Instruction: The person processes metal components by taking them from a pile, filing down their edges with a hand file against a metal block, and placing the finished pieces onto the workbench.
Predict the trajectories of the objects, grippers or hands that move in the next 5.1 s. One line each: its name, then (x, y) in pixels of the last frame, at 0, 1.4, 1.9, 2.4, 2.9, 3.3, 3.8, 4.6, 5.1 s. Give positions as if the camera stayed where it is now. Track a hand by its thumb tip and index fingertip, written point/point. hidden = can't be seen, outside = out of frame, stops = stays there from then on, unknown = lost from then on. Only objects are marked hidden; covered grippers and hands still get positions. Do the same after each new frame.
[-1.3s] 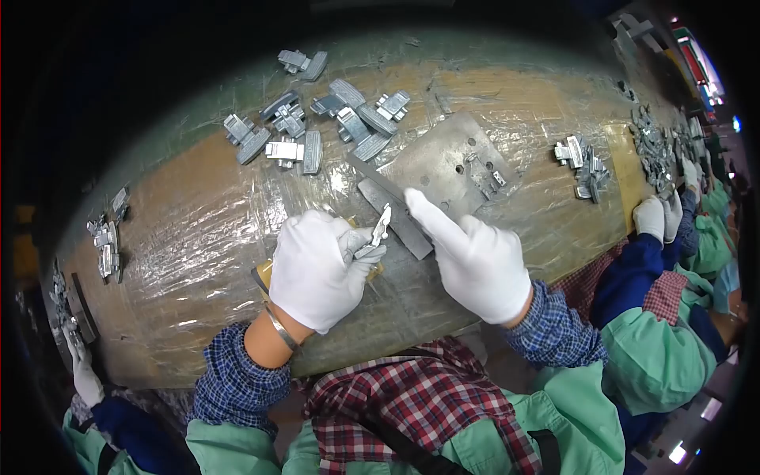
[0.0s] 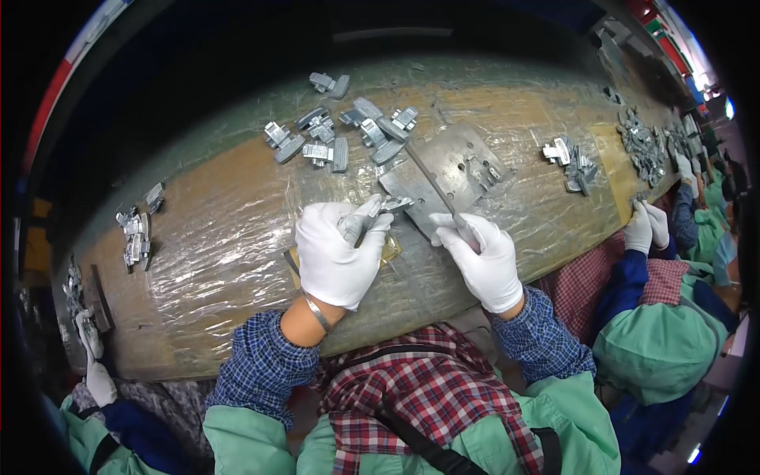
flat metal hand file: (435, 185) (377, 212) (395, 222) (409, 206) (389, 189) (392, 188) (411, 189) (411, 193) (419, 179)
silver cast metal part: (374, 214) (399, 221) (400, 222) (397, 225) (396, 229) (398, 228) (399, 226) (395, 225) hidden
left hand: (382, 224)/(373, 212) (395, 231)/(386, 210) (395, 233)/(385, 207) (402, 231)/(386, 209) (401, 232)/(385, 227) (400, 230)/(385, 221) (397, 231)/(389, 213) (396, 232)/(388, 212) (222, 183)/(214, 160)
right hand: (440, 234)/(438, 214) (436, 274)/(405, 230) (450, 286)/(420, 243) (450, 260)/(433, 216) (435, 254)/(414, 206) (439, 252)/(415, 205) (455, 250)/(436, 200) (458, 256)/(436, 211) (451, 233)/(444, 198)

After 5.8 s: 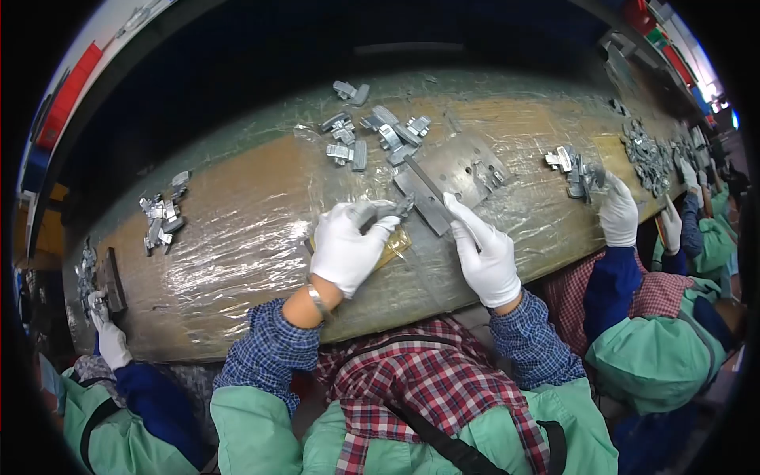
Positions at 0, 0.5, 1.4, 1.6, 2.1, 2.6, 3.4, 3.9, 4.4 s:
flat metal hand file: (429, 184) (420, 231) (437, 219) (420, 210) (406, 190) (409, 189) (430, 211) (423, 193) (408, 139)
silver cast metal part: (382, 211) (409, 220) (409, 218) (411, 219) (409, 221) (409, 220) (408, 221) (409, 218) (393, 204)
left hand: (388, 221)/(383, 212) (403, 234)/(393, 229) (408, 228)/(399, 224) (408, 230)/(400, 224) (406, 232)/(401, 225) (403, 235)/(401, 227) (401, 235)/(400, 226) (400, 234)/(398, 228) (397, 228)/(387, 177)
right hand: (454, 225)/(449, 196) (455, 285)/(442, 251) (465, 270)/(453, 234) (463, 260)/(439, 224) (456, 238)/(426, 200) (462, 236)/(434, 197) (478, 256)/(447, 219) (461, 239)/(441, 205) (409, 197)/(407, 181)

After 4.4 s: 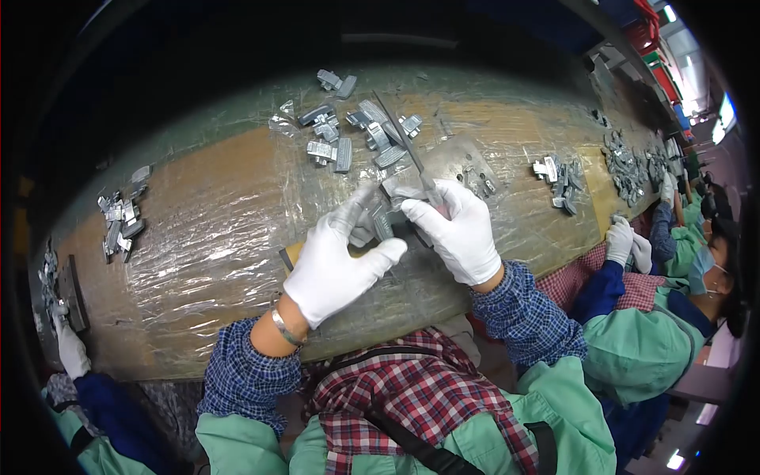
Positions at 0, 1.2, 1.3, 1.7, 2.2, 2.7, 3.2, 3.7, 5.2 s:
flat metal hand file: (405, 142) (401, 254) (387, 223) (393, 235) (406, 233) (391, 191) (400, 210) (404, 215) (417, 221)
silver cast metal part: (384, 214) (396, 226) (398, 224) (398, 226) (397, 224) (389, 229) (398, 225) (398, 224) (396, 231)
left hand: (387, 241)/(377, 183) (389, 237)/(383, 214) (391, 236)/(385, 213) (393, 240)/(386, 212) (390, 240)/(376, 235) (391, 235)/(382, 218) (392, 238)/(385, 217) (390, 238)/(381, 216) (390, 242)/(390, 209)
right hand: (402, 207)/(399, 189) (449, 309)/(424, 272) (437, 282)/(412, 240) (443, 293)/(417, 252) (445, 297)/(429, 252) (427, 259)/(414, 205) (440, 276)/(423, 226) (440, 283)/(425, 231) (458, 283)/(439, 233)

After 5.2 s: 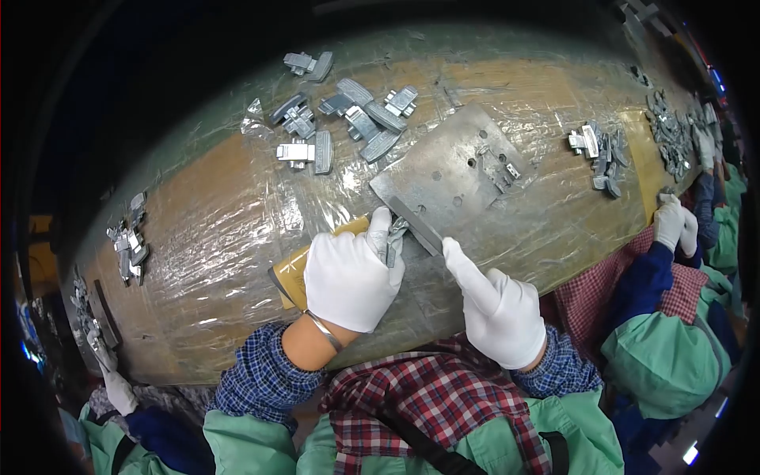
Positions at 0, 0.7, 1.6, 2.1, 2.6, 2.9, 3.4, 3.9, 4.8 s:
flat metal hand file: (418, 223) (398, 187) (414, 185) (414, 187) (396, 248) (397, 266) (398, 253) (396, 218) (399, 203)
silver cast metal part: (306, 153) (306, 153) (306, 153) (369, 242) (391, 249) (391, 244) stops
left hand: (389, 248)/(385, 211) (384, 239)/(380, 205) (240, 167)/(229, 165) (389, 242)/(372, 228) (390, 255)/(376, 251) (386, 251)/(372, 245) (388, 248)/(376, 246) (394, 250)/(385, 245) (392, 252)/(386, 248)
right hand: (470, 293)/(442, 242) (454, 257)/(432, 205) (448, 250)/(443, 203) (445, 242)/(440, 203) (448, 309)/(419, 273) (440, 324)/(412, 289) (444, 312)/(417, 279) (463, 277)/(424, 239) (462, 261)/(427, 217)

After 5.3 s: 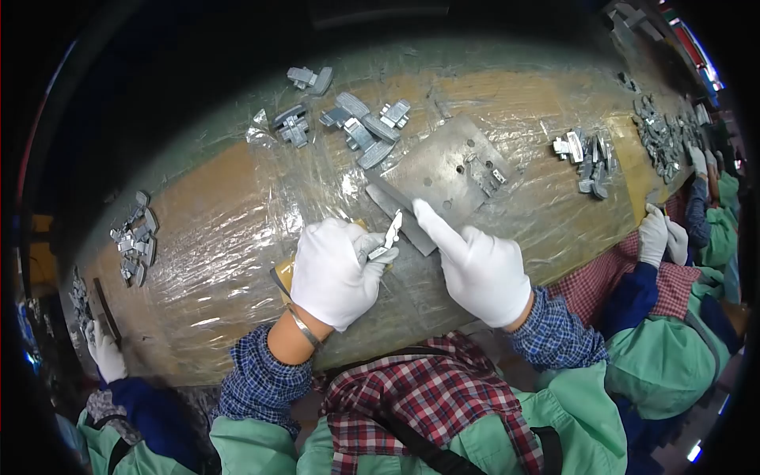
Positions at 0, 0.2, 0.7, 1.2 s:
flat metal hand file: (393, 192) (406, 218) (398, 152) (464, 182)
silver cast metal part: (385, 242) (393, 238) (411, 223) (395, 228)
left hand: (386, 253)/(380, 250) (388, 254)/(380, 248) (378, 263)/(353, 189) (391, 245)/(374, 230)
right hand: (451, 255)/(419, 208) (462, 275)/(430, 235) (401, 220)/(400, 203) (446, 242)/(440, 221)

